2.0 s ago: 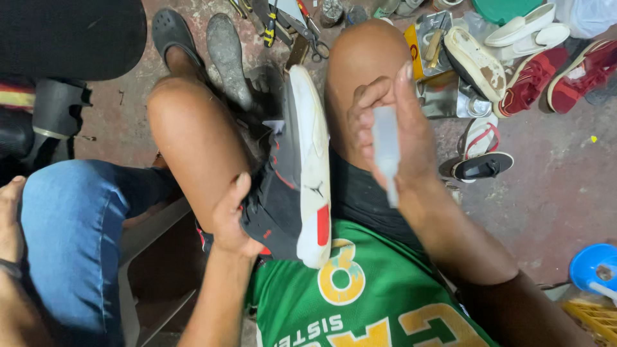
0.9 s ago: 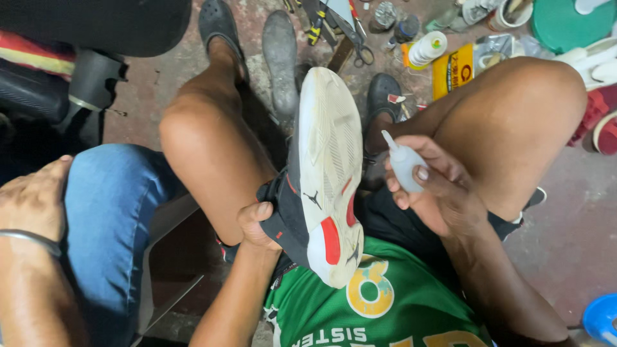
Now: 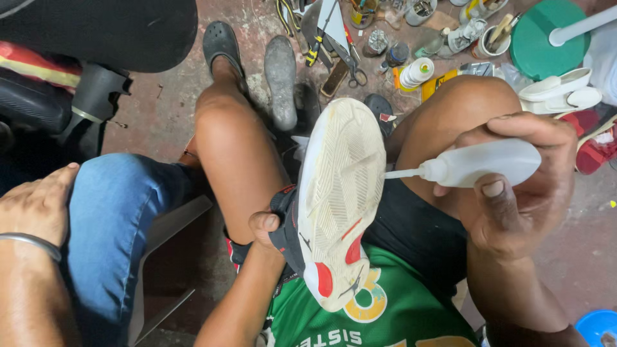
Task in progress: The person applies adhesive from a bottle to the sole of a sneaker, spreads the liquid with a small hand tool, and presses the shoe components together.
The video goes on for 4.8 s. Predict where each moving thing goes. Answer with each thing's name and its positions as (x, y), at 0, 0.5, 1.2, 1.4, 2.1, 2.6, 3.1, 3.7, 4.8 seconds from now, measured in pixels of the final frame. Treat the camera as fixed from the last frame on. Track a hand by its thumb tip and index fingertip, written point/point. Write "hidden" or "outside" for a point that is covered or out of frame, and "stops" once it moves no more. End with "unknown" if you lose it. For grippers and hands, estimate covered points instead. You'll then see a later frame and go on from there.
black and white sneaker with red accents: (335, 198) (348, 198) (349, 196) (347, 193) (336, 182) stops
translucent plastic glue bottle: (480, 165) (485, 186) (464, 191) (456, 190) (440, 196) (433, 203) (430, 202) (465, 172) (464, 164)
left hand: (269, 221)/(320, 194) (285, 218)/(332, 191) (294, 217)/(332, 188) (292, 215)/(327, 187) (289, 208)/(322, 178) (289, 210)/(322, 177) (291, 208)/(322, 177) (289, 208)/(319, 178) (296, 214)/(321, 180)
right hand: (490, 179)/(506, 133) (496, 197)/(520, 155) (458, 199)/(506, 156) (445, 198)/(499, 157) (420, 197)/(463, 157) (399, 198)/(444, 162) (389, 195)/(428, 161) (442, 172)/(491, 130) (462, 166)/(485, 130)

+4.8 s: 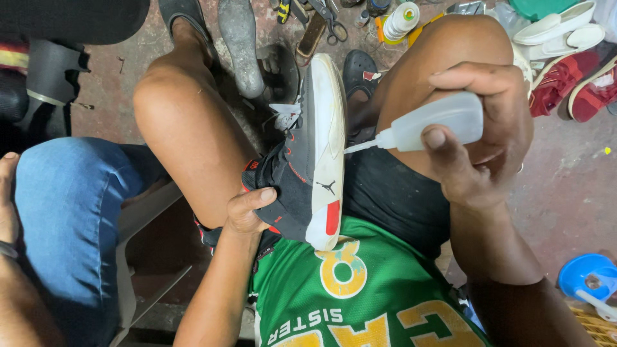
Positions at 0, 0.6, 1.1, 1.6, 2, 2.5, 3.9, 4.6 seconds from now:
black and white sneaker with red accents: (311, 159) (313, 159) (312, 165) (325, 176) (330, 177) (347, 171) (357, 167) (355, 169)
translucent plastic glue bottle: (432, 123) (433, 127) (431, 113) (340, 42) (343, 45) (339, 46) (469, 135) (460, 149)
left hand: (270, 194)/(297, 157) (270, 195)/(297, 159) (264, 199)/(293, 157) (270, 206)/(295, 170) (290, 229)/(222, 162) (342, 182)/(312, 130) (341, 192)/(327, 129) (340, 194)/(326, 130)
right hand: (429, 126)/(454, 83) (427, 132)/(452, 90) (429, 113)/(445, 77) (359, 42)/(352, 18) (353, 36)/(351, 19) (355, 38)/(344, 7) (460, 139)/(508, 99) (437, 155)/(487, 108)

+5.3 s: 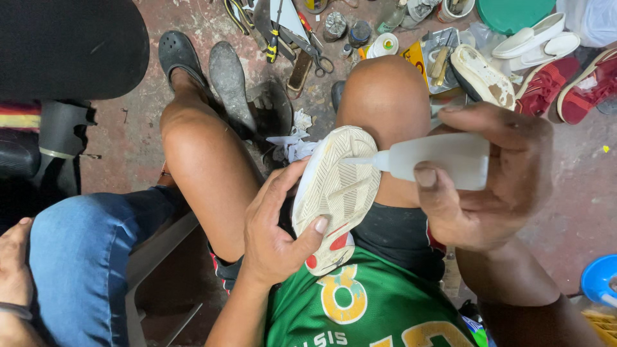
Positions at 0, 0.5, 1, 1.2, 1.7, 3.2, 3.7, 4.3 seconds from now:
black and white sneaker with red accents: (335, 195) (335, 193) (335, 193) (334, 194) (336, 196) (311, 205) (306, 210) (299, 208)
translucent plastic glue bottle: (432, 160) (424, 158) (425, 159) (430, 158) (440, 160) (349, 137) (335, 146) (327, 145)
left hand: (323, 217)/(304, 161) (324, 217)/(305, 160) (321, 217)/(304, 160) (320, 217)/(303, 163) (321, 222)/(302, 166) (304, 195)/(296, 162) (307, 195)/(295, 164) (314, 221)/(287, 160)
right hand: (422, 164)/(466, 122) (407, 161)/(454, 121) (411, 162)/(452, 122) (413, 158)/(456, 122) (427, 164)/(473, 126) (367, 137)/(358, 102) (353, 148)/(343, 111) (345, 146)/(339, 110)

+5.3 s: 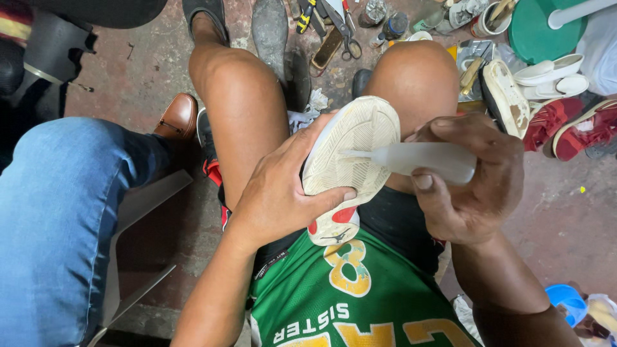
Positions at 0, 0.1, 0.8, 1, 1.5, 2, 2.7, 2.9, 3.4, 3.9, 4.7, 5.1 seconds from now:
translucent plastic glue bottle: (422, 161) (413, 163) (396, 177) (394, 176) (390, 180) (425, 179) (394, 174) (404, 172) (396, 172) (392, 171) (405, 164) (397, 168)
right hand: (419, 164)/(458, 126) (408, 167)/(442, 133) (380, 178)/(402, 155) (373, 180)/(400, 155) (368, 182)/(390, 156) (404, 183)/(425, 154) (373, 175)/(394, 147) (381, 169)/(405, 142) (373, 173)/(393, 146) (370, 172)/(388, 148) (379, 164)/(396, 139) (373, 171)/(386, 146)

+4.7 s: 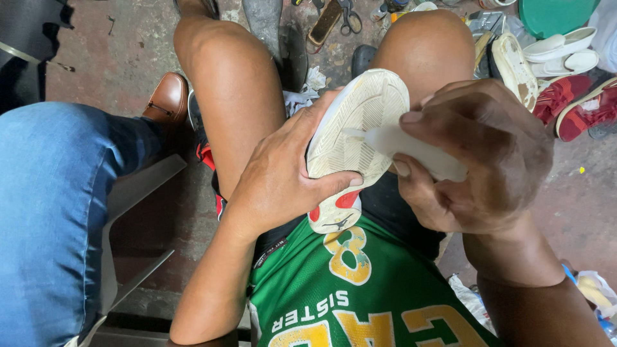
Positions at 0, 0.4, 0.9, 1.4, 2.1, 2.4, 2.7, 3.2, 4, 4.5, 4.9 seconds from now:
black and white sneaker with red accents: (351, 145) (350, 145) (351, 145) (351, 147) (358, 146) (356, 142) (356, 146) (355, 153) (365, 94) (362, 96) (355, 98)
translucent plastic glue bottle: (415, 150) (406, 155) (410, 151) (430, 131) (431, 69) (421, 66) (413, 74) (409, 82) (462, 137) (437, 127) (430, 126)
left hand: (356, 185)/(336, 88) (354, 186)/(334, 90) (355, 185)/(335, 88) (356, 186)/(335, 89) (353, 143)/(333, 91) (351, 135)/(338, 93) (365, 126)/(340, 68) (358, 146)/(350, 87) (352, 117)/(313, 69) (355, 118)/(326, 60) (355, 117)/(323, 65)
right hand: (386, 151)/(406, 123) (380, 159)/(396, 131) (386, 156)/(400, 131) (409, 126)/(436, 94) (462, 69)/(447, 37) (451, 68)/(436, 41) (443, 76)/(426, 47) (444, 84)/(422, 49) (454, 141)/(513, 104) (427, 127)/(484, 88) (421, 120)/(476, 85)

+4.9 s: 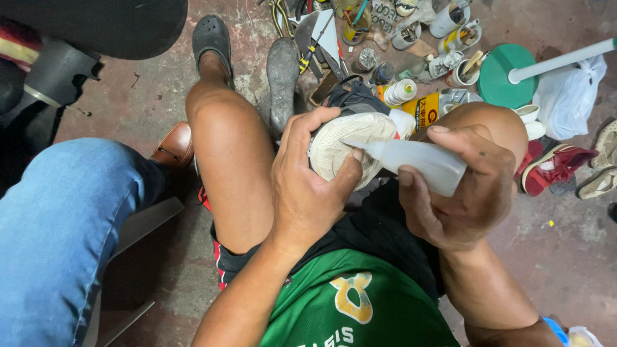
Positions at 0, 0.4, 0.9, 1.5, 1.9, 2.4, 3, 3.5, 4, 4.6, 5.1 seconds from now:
black and white sneaker with red accents: (357, 138) (354, 140) (352, 139) (352, 137) (349, 136) (342, 136) (342, 138) (350, 135) stops
translucent plastic glue bottle: (416, 163) (411, 158) (412, 153) (408, 155) (402, 153) (416, 147) (406, 143) (435, 138) (420, 148) (414, 151) (410, 159)
left hand: (355, 153)/(332, 110) (355, 148)/(330, 110) (352, 147)/(326, 109) (353, 146)/(326, 109) (350, 146)/(322, 109) (345, 146)/(318, 110) (343, 148)/(316, 112) (338, 152)/(312, 116) stops
right hand: (409, 159)/(451, 134) (395, 153)/(435, 127) (402, 141)/(435, 118) (394, 148)/(430, 124) (385, 148)/(422, 122) (402, 139)/(439, 114) (393, 139)/(426, 110) (418, 138)/(454, 111) (406, 145)/(441, 116) (400, 146)/(435, 118) (399, 153)/(429, 133)

